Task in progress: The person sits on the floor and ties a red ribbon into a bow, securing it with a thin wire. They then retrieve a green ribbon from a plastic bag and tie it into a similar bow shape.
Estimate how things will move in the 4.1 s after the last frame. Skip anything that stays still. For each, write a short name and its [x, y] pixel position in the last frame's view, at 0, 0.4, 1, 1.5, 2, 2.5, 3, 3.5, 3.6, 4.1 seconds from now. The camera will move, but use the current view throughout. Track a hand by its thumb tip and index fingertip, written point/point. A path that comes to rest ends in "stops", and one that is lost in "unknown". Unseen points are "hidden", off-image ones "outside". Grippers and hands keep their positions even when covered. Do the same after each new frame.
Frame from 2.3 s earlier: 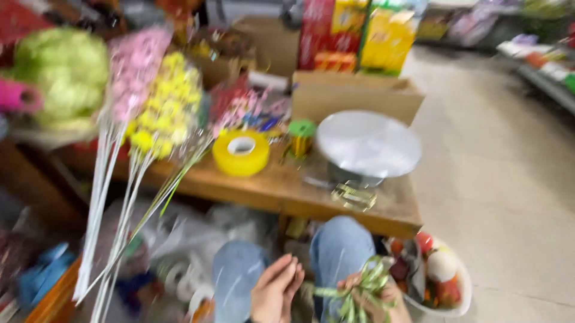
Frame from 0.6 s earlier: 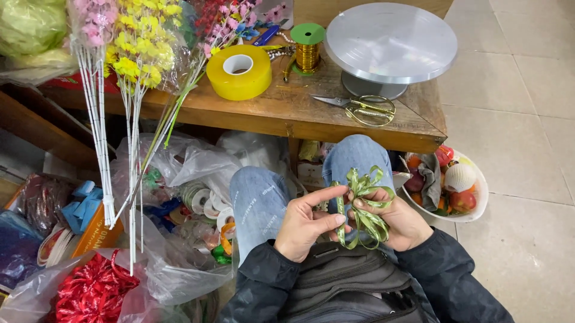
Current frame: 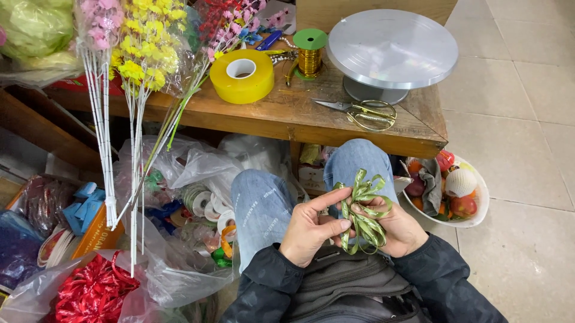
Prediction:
green ribbon bow: [363, 211] [364, 211] [363, 212] [360, 213] [386, 207] [409, 201] [370, 209] [364, 210] [364, 210] [384, 189]
left hand: [349, 225]/[348, 189] [349, 226]/[348, 189] [350, 226]/[349, 189] [346, 227]/[350, 191] [349, 199]/[351, 173] [342, 208]/[351, 199] [344, 216]/[348, 188] [347, 219]/[347, 189] [345, 218]/[348, 190] [335, 215]/[325, 170]
right hand: [353, 205]/[346, 206] [357, 205]/[345, 199] [357, 204]/[347, 202] [351, 208]/[347, 202] [405, 197]/[376, 196] [401, 202]/[392, 186] [353, 205]/[350, 201] [352, 205]/[346, 198] [351, 206]/[346, 197] [372, 185]/[369, 175]

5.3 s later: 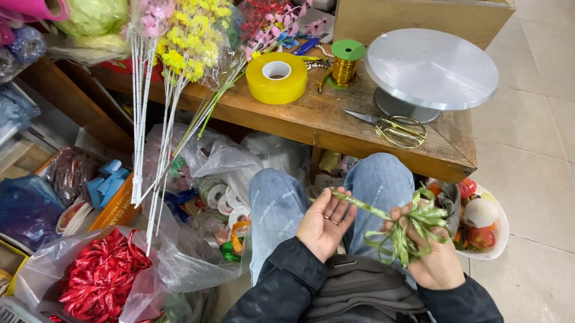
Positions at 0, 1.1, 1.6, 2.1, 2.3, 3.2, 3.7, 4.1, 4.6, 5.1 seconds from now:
green ribbon bow: [411, 228] [396, 226] [392, 223] [397, 213] [396, 213] [391, 213] [391, 214] [381, 221] stops
left hand: [327, 191]/[337, 192] [358, 218]/[356, 196] [349, 212]/[342, 191] [320, 199]/[312, 192] [318, 198]/[309, 191] [321, 200]/[312, 194] [332, 202]/[324, 190] [355, 215]/[347, 189] [366, 226]/[361, 199] [366, 225]/[360, 198]
right hand: [403, 218]/[405, 214] [378, 218]/[382, 209] [378, 216]/[379, 207] [389, 201]/[389, 200] [389, 199]/[391, 196] [386, 200]/[386, 196] [383, 205]/[382, 200] [369, 213]/[366, 204] [366, 214]/[360, 204] [364, 213]/[362, 204]

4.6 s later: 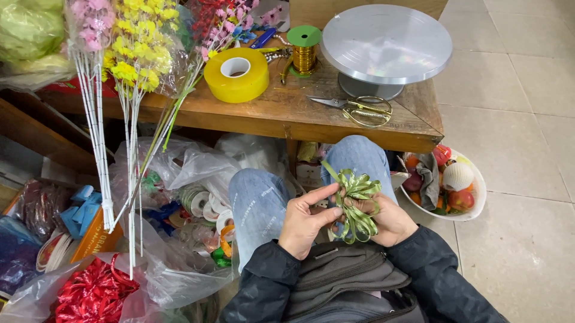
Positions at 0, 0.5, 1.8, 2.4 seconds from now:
green ribbon bow: [356, 205] [355, 205] [350, 187] [287, 160]
left hand: [343, 213]/[335, 186] [343, 212]/[335, 185] [347, 191]/[340, 186] [282, 163]/[278, 165]
right hand: [342, 200]/[337, 191] [341, 199]/[339, 191] [347, 189]/[358, 168] [305, 162]/[301, 148]

